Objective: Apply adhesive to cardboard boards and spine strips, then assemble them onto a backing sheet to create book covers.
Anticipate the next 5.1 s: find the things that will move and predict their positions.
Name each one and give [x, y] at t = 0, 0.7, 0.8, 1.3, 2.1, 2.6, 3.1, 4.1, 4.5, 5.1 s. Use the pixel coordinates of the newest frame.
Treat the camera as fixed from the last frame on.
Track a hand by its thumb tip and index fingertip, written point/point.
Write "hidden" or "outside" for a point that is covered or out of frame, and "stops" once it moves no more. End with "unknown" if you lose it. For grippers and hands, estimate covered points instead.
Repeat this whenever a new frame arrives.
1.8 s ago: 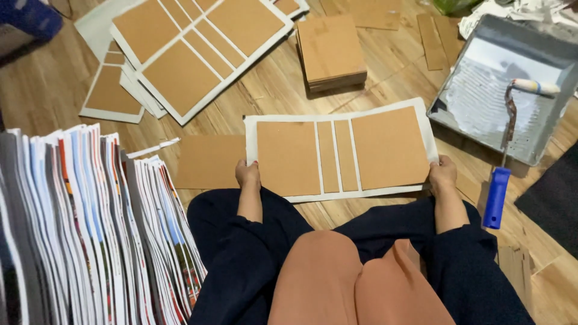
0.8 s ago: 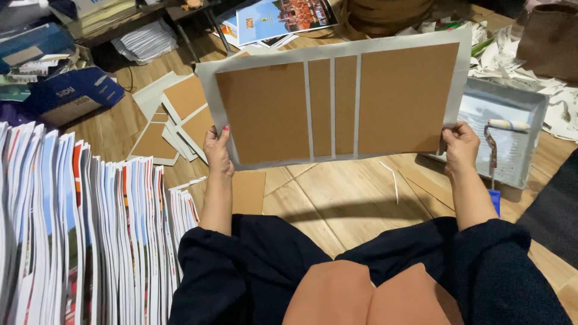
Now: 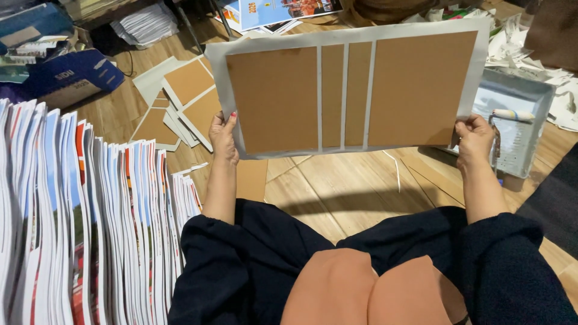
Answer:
assembled book cover with brown boards: [345, 95] [345, 103] [346, 103] [344, 118] [328, 165] [323, 173] stops
left hand: [234, 114]/[230, 111] [239, 121]/[235, 119] [240, 123]/[235, 119] [248, 134]/[244, 131] [335, 206]/[338, 198] [350, 208]/[354, 205] [352, 211]/[354, 179] [352, 197]/[357, 177] [352, 212]/[357, 178] [259, 195]/[243, 190]
right hand: [455, 123]/[460, 117] [451, 131]/[455, 126] [451, 133]/[455, 128] [445, 144]/[451, 140] [415, 205]/[404, 196] [409, 208]/[400, 210] [406, 204]/[400, 196] [396, 192]/[383, 166] [388, 185]/[377, 161] [414, 201]/[421, 199]

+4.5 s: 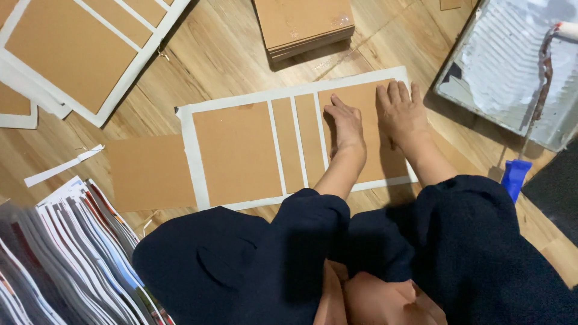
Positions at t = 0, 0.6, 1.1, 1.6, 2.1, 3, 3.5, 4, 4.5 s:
assembled book cover with brown boards: [297, 141] [297, 141] [295, 140] [292, 144] [295, 142] [290, 151] [304, 157] stops
assembled book cover with brown boards: [108, 20] [108, 20] [108, 20] [108, 20] [108, 20] [108, 20] [108, 20] outside outside
left hand: [337, 155]/[345, 107] [208, 144]/[183, 139] [204, 145]/[197, 142] [204, 153]/[197, 151] [196, 153]/[191, 151] [179, 150]/[187, 143] [148, 125]/[154, 129] [86, 101]/[81, 112] [16, 52]/outside
right hand: [392, 125]/[379, 87] [419, 136]/[427, 131] [417, 135]/[416, 127] [417, 135]/[419, 125] [418, 134]/[420, 123] [419, 137]/[415, 134] [424, 135]/[427, 127] [426, 149]/[434, 139] [424, 154]/[426, 144]

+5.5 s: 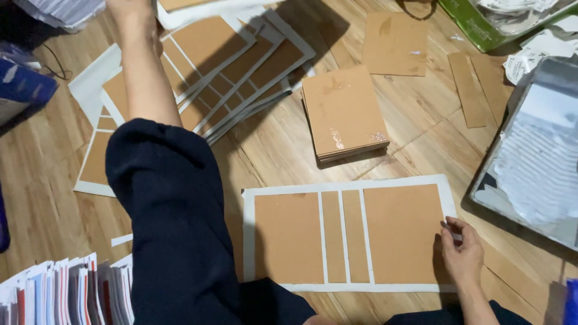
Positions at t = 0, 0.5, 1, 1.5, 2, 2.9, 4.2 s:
assembled book cover with brown boards: [344, 237] [344, 237] [324, 215] [269, 183] [150, 147] [158, 117] [158, 117]
assembled book cover with brown boards: [199, 7] [269, 33] stops
left hand: [150, 10]/[142, 13] [229, 207]/[225, 215] [239, 214]/[240, 212] [147, 189]/[147, 189] [89, 199]/[40, 204] [299, 263]/[288, 241] [280, 232]/[270, 213]
right hand: [446, 230]/[449, 219] [455, 237]/[459, 232] [443, 233]/[440, 230] [404, 187]/[402, 182] [310, 168]/[310, 155] [388, 257]/[386, 242] outside

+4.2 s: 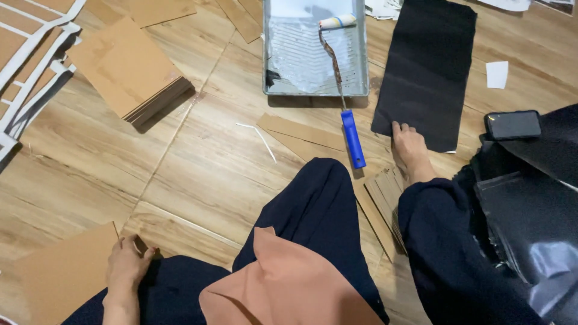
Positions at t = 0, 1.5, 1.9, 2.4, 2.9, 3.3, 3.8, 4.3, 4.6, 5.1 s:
backing sheet, white with black reverse: [426, 74] [243, 133] [219, 192] [214, 201] [218, 179] stops
stack of cardboard boards: [126, 70] [126, 70] [126, 70] [126, 70] [151, 69] [156, 91] [168, 114] stops
narrow cardboard strip: hidden hidden [131, 21] [131, 21] [131, 21] [131, 21] [131, 21] [131, 21] [131, 21] [159, 18]
left hand: [153, 247]/[135, 236] [104, 258]/[117, 235] [124, 237]/[116, 237] [122, 222]/[90, 221] [135, 110]/[143, 112] [142, 134]/[153, 139] [167, 170]/[146, 169] [187, 190]/[159, 180] [196, 187]/[162, 173] [200, 188]/[175, 183]
right hand: [400, 138]/[398, 128] [265, 23]/[263, 15] [279, 114]/[279, 110] [243, 110]/[241, 104] [199, 62]/[205, 73] [204, 85]/[207, 95] [226, 82]/[232, 83] [221, 19]/[233, 7] [135, 30]/[156, 16] [181, 35]/[187, 22]

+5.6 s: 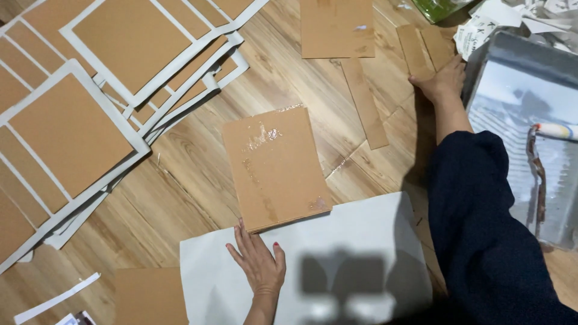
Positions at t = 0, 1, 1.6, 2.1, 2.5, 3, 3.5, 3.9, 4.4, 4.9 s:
backing sheet, white with black reverse: [307, 266] [307, 266] [307, 266] [307, 266] [307, 266] [307, 266] [307, 266] [307, 266] [295, 239] [322, 269]
narrow cardboard strip: [364, 102] [361, 110] outside outside hidden hidden hidden hidden hidden hidden
small bunch of cardboard strips: [426, 52] [376, 104] outside outside hidden hidden hidden hidden hidden hidden
left hand: [275, 246]/[255, 233] [276, 245]/[257, 235] [284, 236]/[245, 218] [249, 264]/[231, 260] [262, 320]/outside unknown
right hand: [407, 78]/[458, 56] [360, 119]/[380, 107] outside outside outside unknown

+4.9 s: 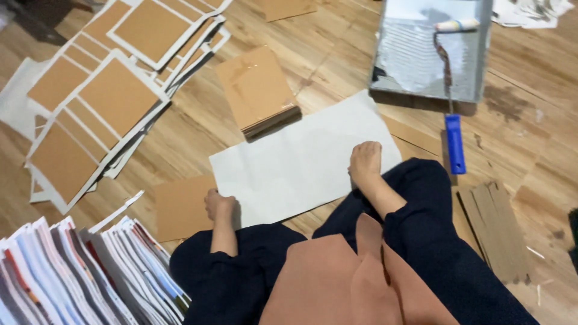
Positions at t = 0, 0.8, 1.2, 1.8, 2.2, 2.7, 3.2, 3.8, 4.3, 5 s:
backing sheet, white with black reverse: [303, 161] [307, 167] [307, 167] [307, 167] [307, 167] [307, 167] [307, 167] [307, 167] [285, 174] [155, 198]
stack of cardboard boards: [256, 90] [267, 98] [258, 80] stops
single brown cardboard board: [185, 208] [185, 208] [185, 208] [185, 208] [196, 213] [157, 192] [130, 184] [319, 183] [338, 146] [356, 135]
left hand: [231, 201]/[217, 192] [268, 151]/[251, 141] [280, 201]/[254, 168] [222, 226]/[200, 203] [200, 211]/[155, 217] [127, 191]/[111, 189] [100, 180]/[85, 190] [282, 160]/[279, 148] [226, 204]/[214, 208] [73, 219]/[45, 203]
right hand: [350, 168]/[361, 148] [318, 130]/[318, 119] [343, 160]/[359, 128] [353, 168]/[360, 127] [365, 174]/[376, 134] [367, 177]/[379, 137] [352, 175]/[362, 142] [355, 178]/[354, 171] [389, 153]/[381, 151] [400, 153]/[395, 148]

